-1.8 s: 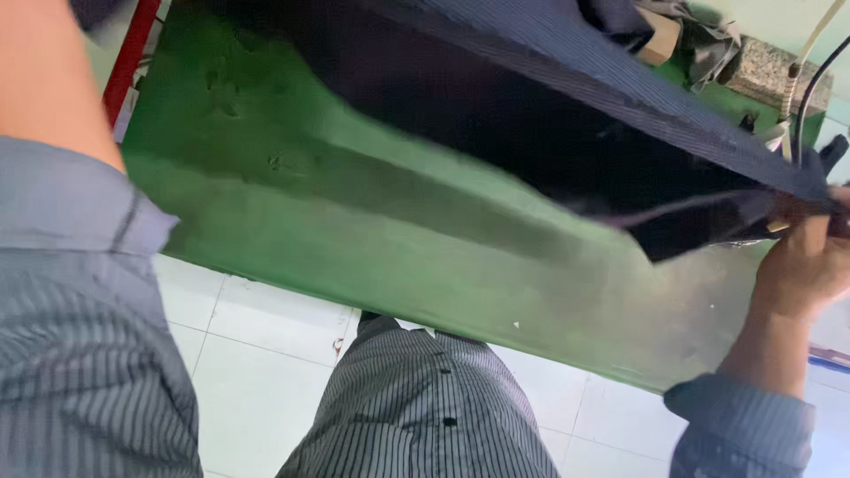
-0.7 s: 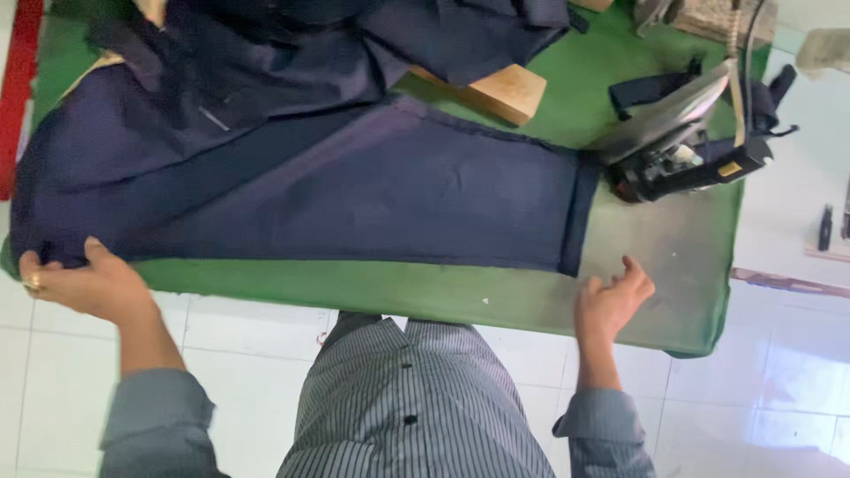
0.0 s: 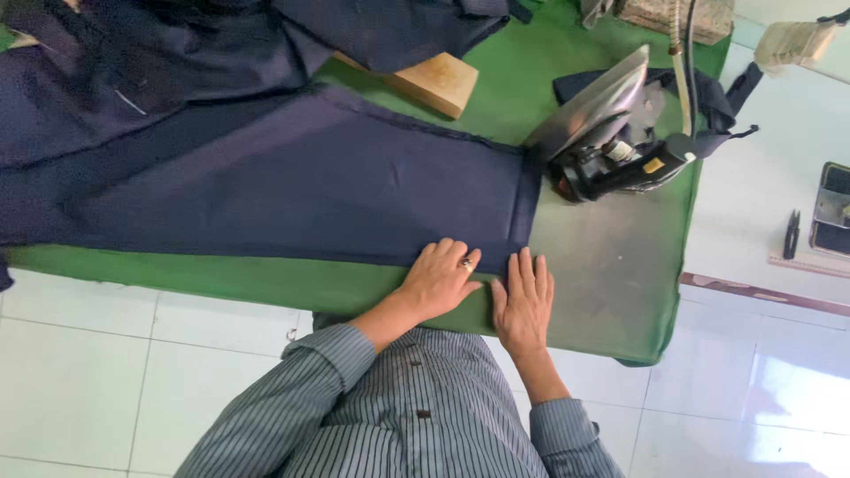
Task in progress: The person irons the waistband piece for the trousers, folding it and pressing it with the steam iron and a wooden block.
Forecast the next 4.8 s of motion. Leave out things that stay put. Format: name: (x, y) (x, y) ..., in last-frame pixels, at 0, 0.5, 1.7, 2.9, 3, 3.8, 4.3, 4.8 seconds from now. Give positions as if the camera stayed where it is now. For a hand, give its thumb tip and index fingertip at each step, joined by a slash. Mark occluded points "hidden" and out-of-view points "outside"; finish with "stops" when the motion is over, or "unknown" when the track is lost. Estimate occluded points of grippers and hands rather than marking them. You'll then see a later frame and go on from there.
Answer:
navy blue trousers: (232, 159) (233, 163) (227, 166) (206, 169) (225, 168) (158, 151) (210, 168) (228, 171)
steam iron: (614, 139) (603, 134) (386, 274) outside outside outside (187, 239) (236, 251)
left hand: (482, 292)/(479, 260) (498, 322)/(508, 299) (292, 279)/(274, 253) outside outside outside (137, 191)/(125, 149) (128, 195)/(107, 159)
right hand: (494, 287)/(514, 262) (580, 140)/(603, 120) (381, 280)/(417, 266) outside/(12, 240) (18, 263)/(49, 239) (42, 260)/(60, 244) (272, 227)/(309, 217) (309, 254)/(353, 233)

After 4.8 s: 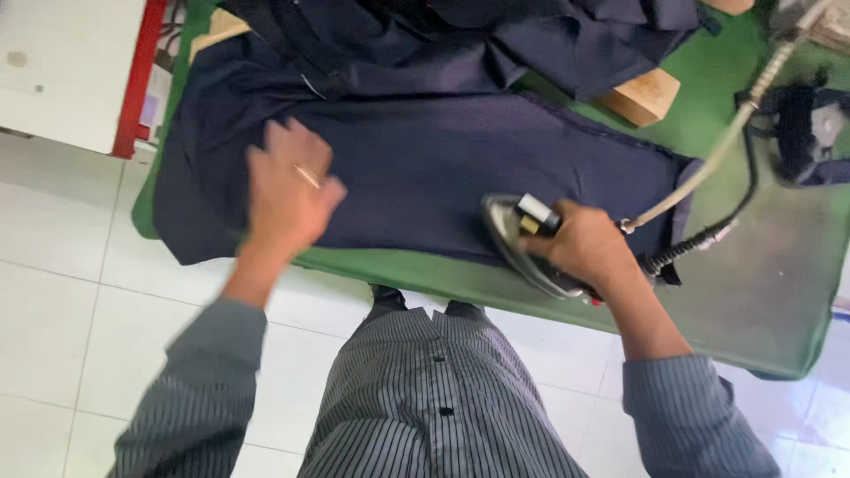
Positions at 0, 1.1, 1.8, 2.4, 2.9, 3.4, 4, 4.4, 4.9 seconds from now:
steam iron: (551, 248) (397, 255) (456, 249) (617, 265) (675, 284) (708, 305) (686, 294) (651, 281) (475, 251)
left hand: (338, 182)/(326, 147) (291, 255)/(257, 223) (549, 335)/(547, 318) (670, 338)/(667, 302) (699, 355)/(675, 348) (581, 315)/(578, 306) (575, 317)/(559, 286) (443, 249)/(415, 213) (331, 220)/(298, 178)
right hand: (520, 251)/(551, 232) (365, 271)/(372, 260) (430, 278)/(426, 260) (590, 291)/(583, 267) (646, 310)/(643, 286) (689, 325)/(690, 297) (659, 319)/(668, 277) (618, 306)/(632, 279) (423, 286)/(451, 252)

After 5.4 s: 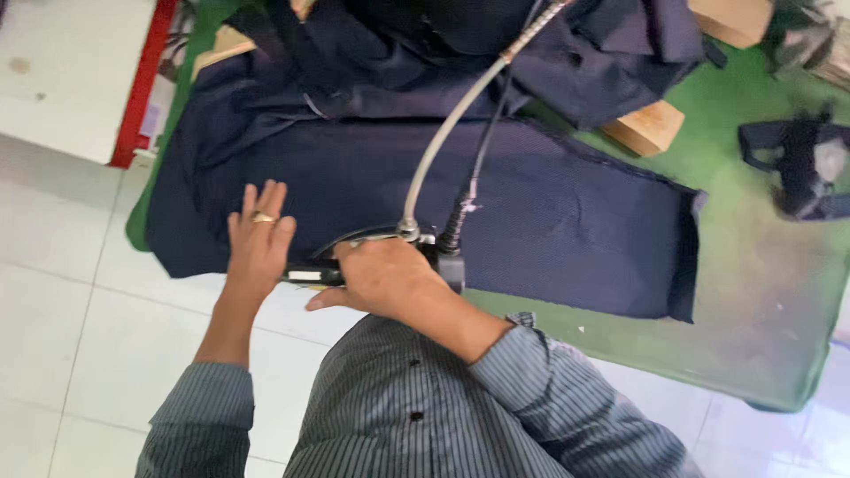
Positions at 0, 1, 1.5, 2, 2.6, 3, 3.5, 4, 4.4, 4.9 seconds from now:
steam iron: (379, 266) (657, 265) (721, 273) (734, 236) (694, 311) (670, 318) (659, 315) stops
light wooden pressing block: (643, 126) (643, 126) (649, 109) (572, 251) (466, 261) (416, 254) stops
left hand: (292, 225)/(284, 190) (628, 176)/(646, 157) (633, 142)/(666, 99) (588, 286)/(626, 226) (495, 297)/(520, 257) (451, 289)/(467, 235) stops
right hand: (317, 311)/(348, 270) (645, 230)/(668, 248) (729, 232)/(733, 270) (737, 184)/(745, 215) (653, 338)/(661, 306) (624, 356)/(640, 322) (610, 350)/(628, 319) stops

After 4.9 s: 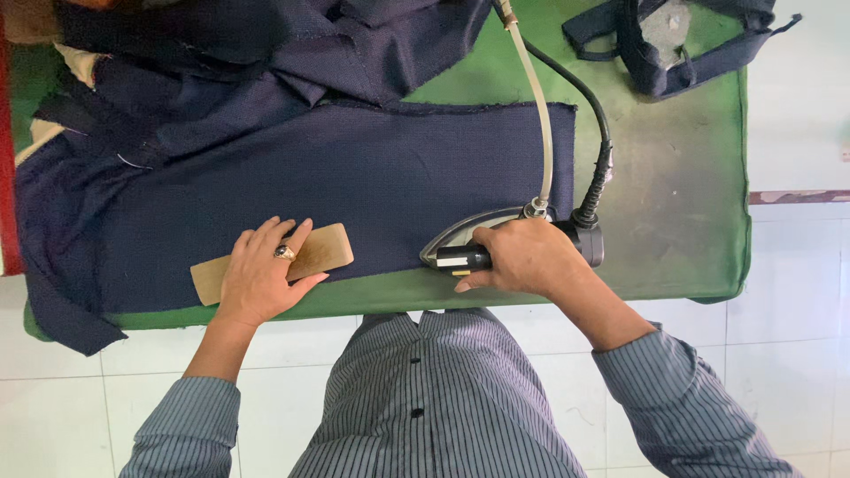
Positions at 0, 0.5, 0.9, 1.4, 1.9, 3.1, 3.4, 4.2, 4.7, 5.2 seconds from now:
steam iron: (509, 244) (524, 215) (565, 148) (557, 199) (415, 248) (555, 185) (590, 196) (638, 220) (681, 160) (682, 127)
light wooden pressing block: (272, 264) (356, 249) (471, 232) (404, 240) (253, 234) (446, 234) (480, 233) (582, 218) (582, 218) (543, 229)
navy fabric strip: (664, 49) (664, 49) (664, 49) (664, 49) (664, 49) (664, 49) (664, 49) (697, 23) hidden hidden
left hand: (325, 281)/(313, 226) (403, 275)/(403, 223) (501, 271)/(519, 216) (435, 275)/(440, 223) (300, 232)/(256, 186) (482, 275)/(489, 222) (474, 275)/(487, 234) (619, 101)/(667, 61) unknown
right hand: (466, 292)/(486, 254) (482, 202)/(529, 197) (539, 98)/(577, 125) (527, 165)/(561, 189) (352, 269)/(397, 251) (538, 141)/(571, 164) (573, 157)/(605, 180) (620, 198)/(636, 215) (684, 122)/(695, 160) (700, 61)/(706, 103)

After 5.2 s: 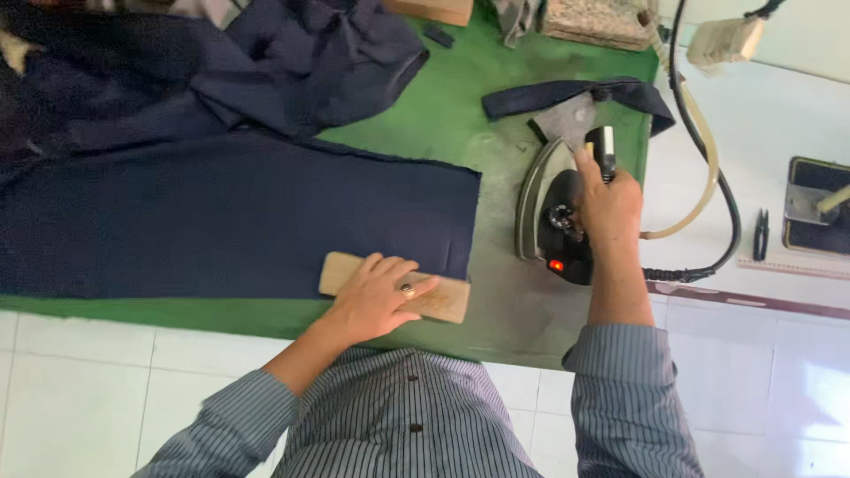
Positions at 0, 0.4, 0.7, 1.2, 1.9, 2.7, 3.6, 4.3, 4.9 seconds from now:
navy blue trousers: (159, 193) (159, 193) (159, 193) (159, 193) (159, 193) (159, 193) (159, 193) (187, 207) (190, 211)
steam iron: (564, 212) (555, 224) (437, 248) (335, 258) (452, 258) (496, 271) (561, 195) stops
light wooden pressing block: (394, 287) (385, 282) (221, 237) (186, 237) (195, 236) (414, 258) (440, 129) (428, 110) (428, 110)
left hand: (422, 321)/(439, 288) (418, 312)/(435, 281) (269, 242)/(237, 200) (243, 239)/(205, 200) (241, 237)/(205, 198) (440, 257)/(436, 217) (468, 151)/(492, 141) outside (0, 278)/outside
right hand: (579, 157)/(588, 194) (552, 185)/(571, 207) (403, 220)/(447, 231) (280, 233)/(331, 238) (428, 216)/(466, 243) (477, 238)/(511, 255) (582, 138)/(603, 167) (448, 268)/(474, 288) (484, 276)/(485, 307)

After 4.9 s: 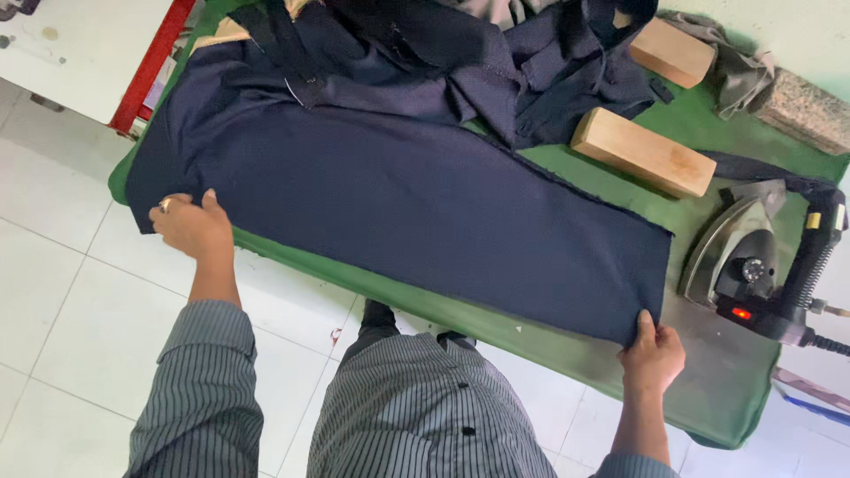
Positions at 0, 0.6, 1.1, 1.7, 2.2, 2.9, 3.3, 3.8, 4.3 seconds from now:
navy blue trousers: (372, 179) (371, 237) (372, 228) (341, 200) (316, 203) (331, 195) (368, 206) stops
steam iron: (750, 266) (750, 266) (750, 266) (750, 266) (750, 266) (750, 266) (750, 266) (735, 331) (661, 341)
left hand: (209, 194)/(188, 203) (218, 302)/(218, 303) (322, 204)/(321, 182) (297, 147)/(263, 110) (255, 207)/(226, 183) (514, 313)/(524, 297) (569, 331)/(575, 301) (598, 317)/(608, 310) (555, 308)/(570, 301)
right hand: (648, 318)/(640, 348) (644, 384)/(637, 414) (557, 314)/(591, 298) (529, 304)/(571, 281) (538, 350)/(587, 330) (574, 316)/(604, 304) (767, 279)/(808, 273) (754, 298)/(768, 322) (635, 337)/(651, 333)

